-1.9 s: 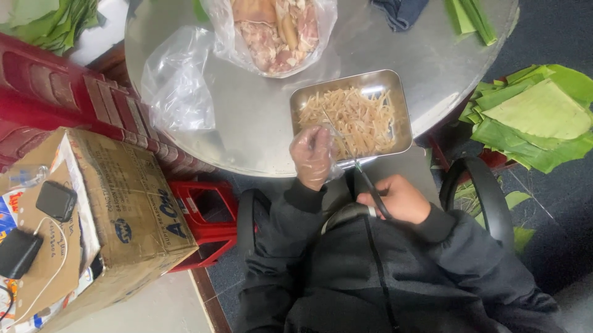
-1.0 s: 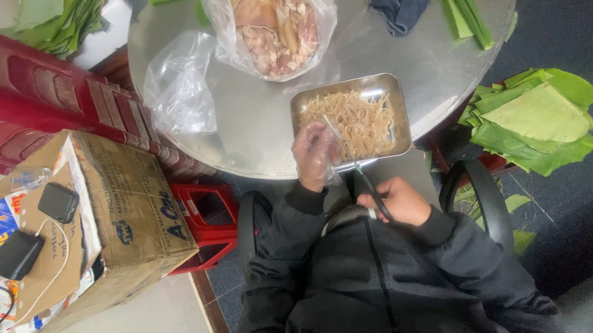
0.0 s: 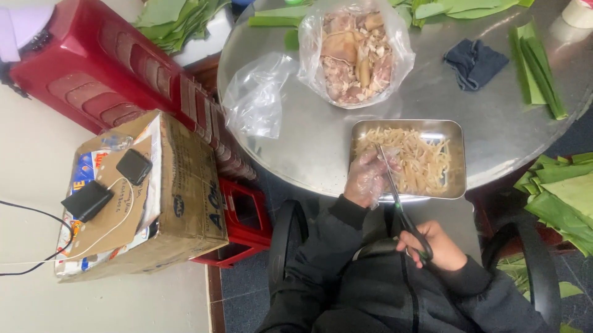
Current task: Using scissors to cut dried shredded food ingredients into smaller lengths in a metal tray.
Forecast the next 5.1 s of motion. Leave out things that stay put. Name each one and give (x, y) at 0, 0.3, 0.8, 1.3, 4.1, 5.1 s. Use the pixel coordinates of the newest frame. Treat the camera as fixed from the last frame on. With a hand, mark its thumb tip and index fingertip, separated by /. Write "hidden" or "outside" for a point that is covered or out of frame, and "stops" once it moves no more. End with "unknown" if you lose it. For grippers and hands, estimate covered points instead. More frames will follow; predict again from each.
black-handled scissors: (398, 203) (395, 205) (458, 222) outside outside (413, 221)
tan slab of pork skin: (364, 72) (364, 72) (364, 72) (364, 72) (360, 108) (390, 148)
left hand: (387, 159)/(390, 151) (385, 150)/(386, 149) (366, 151)/(374, 142) (412, 193)/(421, 150) (358, 107)/(354, 98) (385, 152)/(382, 142)
right hand: (399, 235)/(398, 251) (396, 234)/(399, 253) (443, 246)/(442, 254) outside (550, 284)/(538, 252) (402, 249)/(416, 264)

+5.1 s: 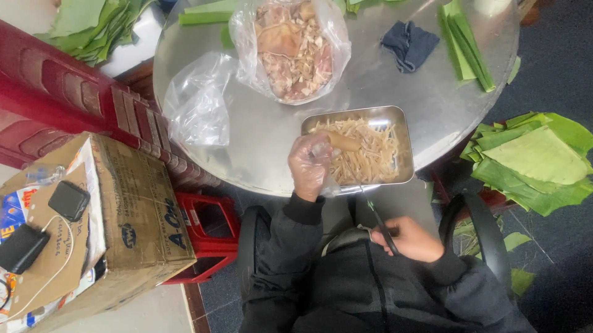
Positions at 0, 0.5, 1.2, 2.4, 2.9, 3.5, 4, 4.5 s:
black-handled scissors: (372, 208) (371, 201) (371, 192) (386, 192) (407, 190) (397, 190) (384, 194) (385, 189)
tan slab of pork skin: (341, 142) (359, 161) (351, 154) (336, 126) (363, 135) (353, 138) (351, 143) (336, 143)
left hand: (337, 147)/(332, 138) (348, 158)/(343, 143) (344, 154)/(346, 138) (344, 145)/(347, 123) (360, 148)/(362, 139) (360, 148)/(355, 146) (350, 154)/(356, 154) (344, 149)/(346, 145)
right hand: (366, 236)/(381, 247) (367, 226)/(379, 240) (369, 218)/(371, 233) (383, 222)/(381, 231) (400, 217)/(394, 225) (388, 215)/(387, 221) (377, 221)/(381, 228) (378, 220)/(399, 236)

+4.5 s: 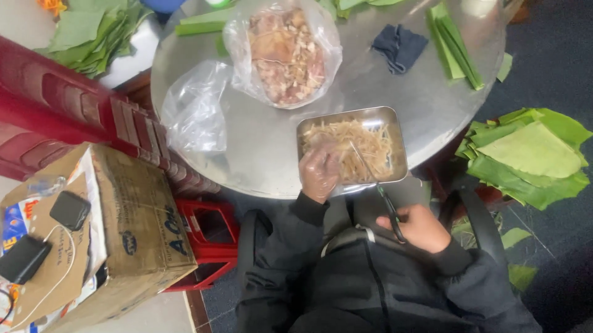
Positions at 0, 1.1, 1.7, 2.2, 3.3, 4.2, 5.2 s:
black-handled scissors: (380, 189) (404, 178) (401, 166) (393, 164) (299, 84) (300, 81) (300, 106)
tan slab of pork skin: (330, 144) (332, 147) (334, 157) (330, 156) (265, 79) (273, 84) (261, 88)
left hand: (338, 151)/(340, 146) (322, 146)/(324, 155) (327, 152)/(329, 163) (319, 151)/(331, 150) (262, 75)/(266, 75) (268, 82)/(273, 80) (269, 86)/(266, 76)
right hand: (374, 219)/(396, 235) (399, 217)/(430, 209) (401, 186)/(441, 188) (392, 185)/(431, 183) (313, 108)/(327, 100) (308, 102)/(323, 98) (307, 133)/(329, 126)

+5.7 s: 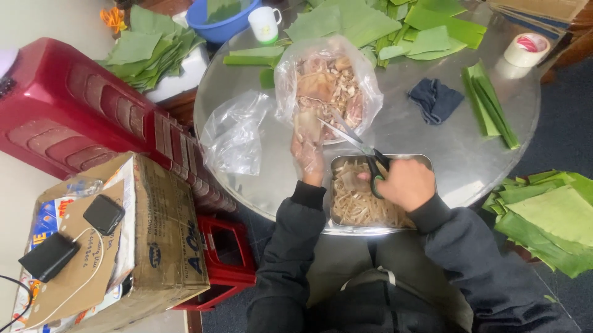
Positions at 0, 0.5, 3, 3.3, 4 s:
black-handled scissors: (366, 150) (358, 167) hidden hidden (401, 230)
tan slab of pork skin: (309, 125) (328, 139) (369, 182) (374, 187) (353, 181)
left hand: (304, 127)/(302, 118) (325, 146)/(328, 144) (370, 194)/(376, 183) (380, 188)/(380, 184) (354, 166)/(348, 167)
right hand: (372, 183)/(393, 179) (365, 205)/(387, 206) unknown

